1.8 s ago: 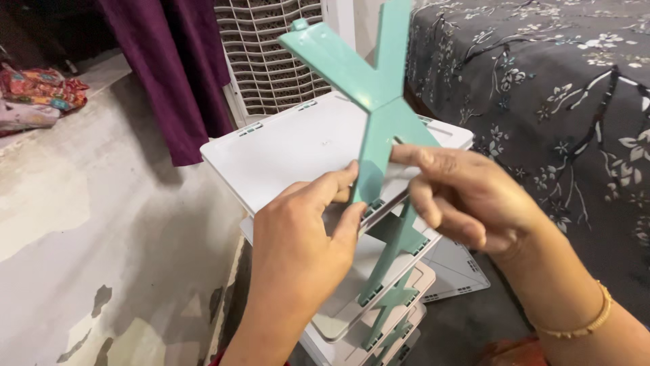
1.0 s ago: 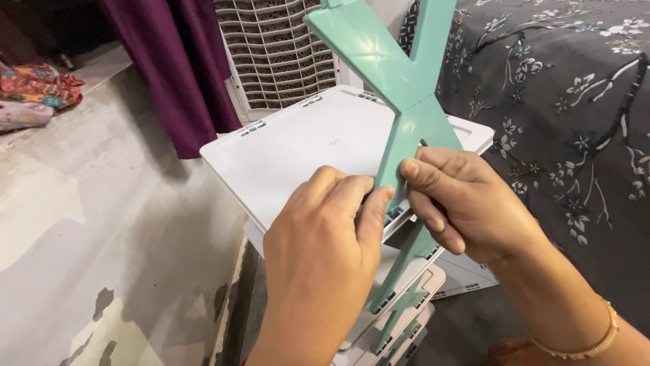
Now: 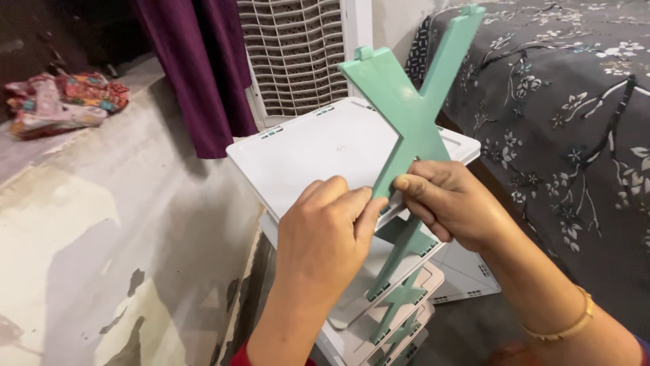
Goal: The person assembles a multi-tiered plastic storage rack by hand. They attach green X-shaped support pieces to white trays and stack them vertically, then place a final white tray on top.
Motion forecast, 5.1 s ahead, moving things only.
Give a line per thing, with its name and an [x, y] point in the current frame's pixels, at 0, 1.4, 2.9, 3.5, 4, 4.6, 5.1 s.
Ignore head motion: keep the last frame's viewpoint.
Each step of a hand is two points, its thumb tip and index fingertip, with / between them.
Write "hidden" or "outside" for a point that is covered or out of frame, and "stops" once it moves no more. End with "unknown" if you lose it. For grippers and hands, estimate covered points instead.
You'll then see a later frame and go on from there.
white multi-tier plastic rack: [361, 208] [362, 225] [326, 222] [313, 235] [253, 250] [312, 218] [357, 202]
green X-shaped support: [418, 118] [419, 130] [216, 145] [167, 173] [178, 170] [189, 166] [248, 127]
left hand: [383, 204]/[370, 198] [246, 184]/[272, 168] [277, 240]/[257, 228] [190, 254]/[177, 235] unknown
right hand: [403, 177]/[404, 202] [504, 148]/[493, 146] [390, 206]/[387, 192] [391, 244]/[374, 237] [353, 206]/[344, 220] [376, 206]/[368, 194] [404, 188]/[401, 181]

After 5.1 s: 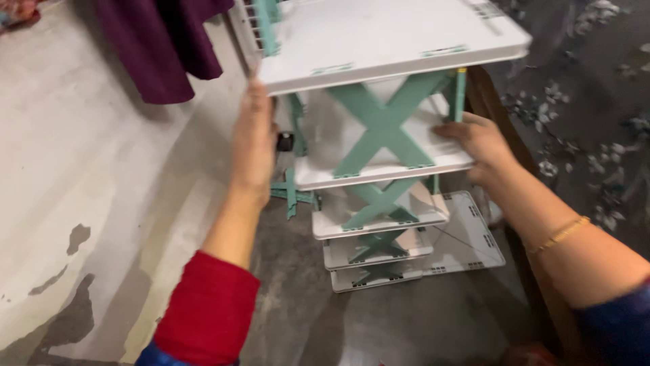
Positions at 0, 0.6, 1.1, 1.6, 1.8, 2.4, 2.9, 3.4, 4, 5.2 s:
white multi-tier plastic rack: [381, 137] [424, 125] [381, 213] stops
green X-shaped support: [266, 15] [294, 34] hidden hidden hidden hidden hidden hidden hidden hidden
green X-shaped support: [290, 186] [290, 186] [290, 186] [290, 186] [290, 186] [290, 186] [290, 186] [277, 215] [267, 262] [273, 281]
green X-shaped support: [291, 196] [291, 196] [291, 196] [291, 196] [291, 196] [291, 196] [291, 196] [280, 227] [272, 276] [266, 292]
left hand: [253, 90]/[261, 69] [286, 120]/[297, 77] [298, 153]/[303, 128] [284, 213]/[278, 203] [284, 225]/[279, 212] [293, 228]/[286, 209] [303, 242]/[302, 237] [297, 257]/[298, 257] [289, 315]/[288, 313] [291, 307]/[278, 304]
right hand: [439, 128]/[436, 121] [456, 152]/[468, 143] [353, 231]/[356, 219] [285, 224]/[289, 204] [297, 233]/[303, 214] [295, 227]/[305, 214] [292, 231]/[299, 227] [300, 248]/[307, 242] [304, 297]/[300, 289] [306, 295]/[312, 274]

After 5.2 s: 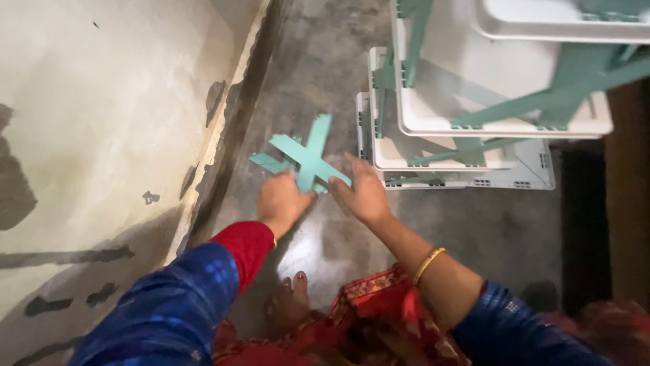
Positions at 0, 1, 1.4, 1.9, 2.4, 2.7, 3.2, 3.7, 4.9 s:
green X-shaped support: [310, 160] [511, 235] [496, 223] [499, 215] [490, 210] [499, 221] [473, 215] stops
green X-shaped support: [285, 168] [303, 175] [303, 175] [303, 175] [303, 175] [303, 175] [303, 175] [291, 182] [302, 193]
left hand: [314, 191]/[296, 183] [450, 234]/[443, 229] [452, 238]/[448, 226] [463, 242]/[451, 219] [467, 242]/[456, 212] [451, 239]/[446, 217] [346, 232]/[346, 194] [303, 222]/[300, 195] [307, 204]/[304, 197]
right hand: [335, 181]/[345, 157] [474, 230]/[465, 220] [469, 231]/[466, 222] [479, 226]/[476, 216] [472, 220]/[483, 209] [453, 221]/[451, 213] [347, 208]/[349, 193] [305, 208]/[310, 192] [308, 209]/[309, 193]

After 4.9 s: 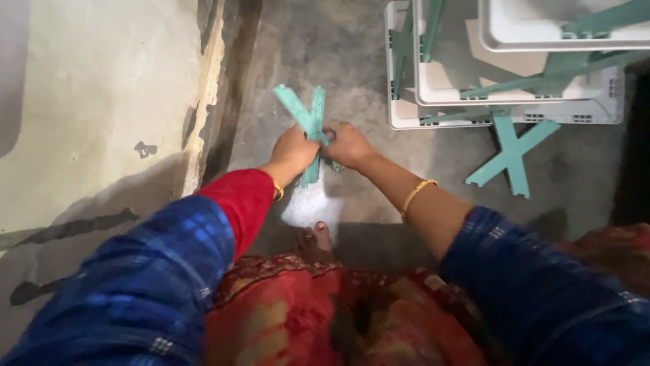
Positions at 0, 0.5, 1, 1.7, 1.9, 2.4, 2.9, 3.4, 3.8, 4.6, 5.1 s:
white multi-tier plastic rack: [508, 56] [508, 56] [508, 56] [508, 56] [508, 56] [508, 56] [508, 56] outside outside hidden hidden
green X-shaped support: [313, 130] [362, 133] [503, 102] hidden hidden hidden hidden hidden hidden hidden hidden
left hand: [319, 142]/[315, 135] [363, 151]/[364, 146] [499, 142]/[513, 117] unknown
right hand: [320, 148]/[320, 130] [376, 156]/[378, 129] [554, 191]/[540, 137] unknown

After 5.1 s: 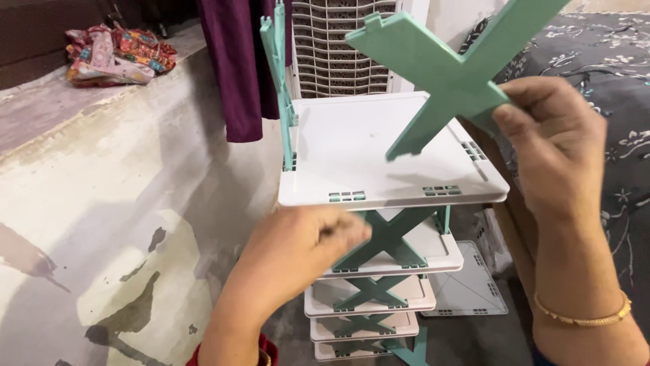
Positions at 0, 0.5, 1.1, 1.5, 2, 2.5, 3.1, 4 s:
green X-shaped support: [459, 85] [445, 105] [391, 87] [410, 92] [408, 135] [352, 88] [439, 88] [412, 124]
left hand: [358, 234]/[355, 232] [347, 137]/[300, 81] [302, 132]/[289, 124] [339, 139]/[332, 135] [349, 172]/[337, 162] [399, 165]/[400, 161] [358, 162]/[347, 151] [400, 152]/[387, 128]
right hand: [497, 109]/[496, 95] [495, 118]/[490, 105] [469, 129]/[520, 67] [454, 139]/[445, 137] [451, 170]/[453, 173] [463, 144]/[453, 111] [469, 152]/[463, 142] [456, 179]/[446, 165]

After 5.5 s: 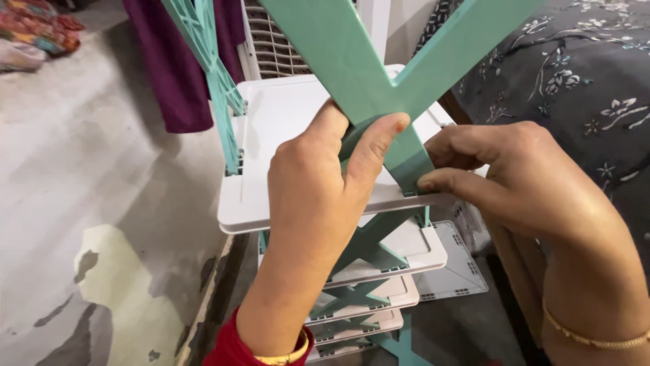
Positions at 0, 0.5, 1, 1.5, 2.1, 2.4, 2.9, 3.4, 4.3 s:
white multi-tier plastic rack: [355, 224] [355, 224] [355, 224] [355, 224] [355, 224] [355, 224] [355, 224] [355, 224] [337, 216]
green X-shaped support: [215, 73] [215, 73] [215, 73] [215, 73] [215, 73] [215, 73] [215, 73] [215, 73] [231, 32]
green X-shaped support: [381, 110] [396, 105] [394, 105] [387, 103] [394, 110] [388, 107] [392, 95] [371, 105] [313, 79]
left hand: [402, 119]/[382, 113] [344, 156]/[341, 142] [341, 154]/[341, 140] [333, 162]/[332, 144] [334, 183]/[327, 175] [326, 182]/[319, 179] [335, 175]/[322, 170] [246, 162]/[217, 133] [311, 204]/[277, 188]
right hand: [432, 182]/[434, 161] [439, 169]/[440, 147] [430, 164]/[431, 139] [395, 142]/[460, 57] [372, 147]/[380, 132] [365, 149]/[378, 134] [368, 141]/[383, 124] [500, 65]/[494, 45] [448, 105]/[433, 105]

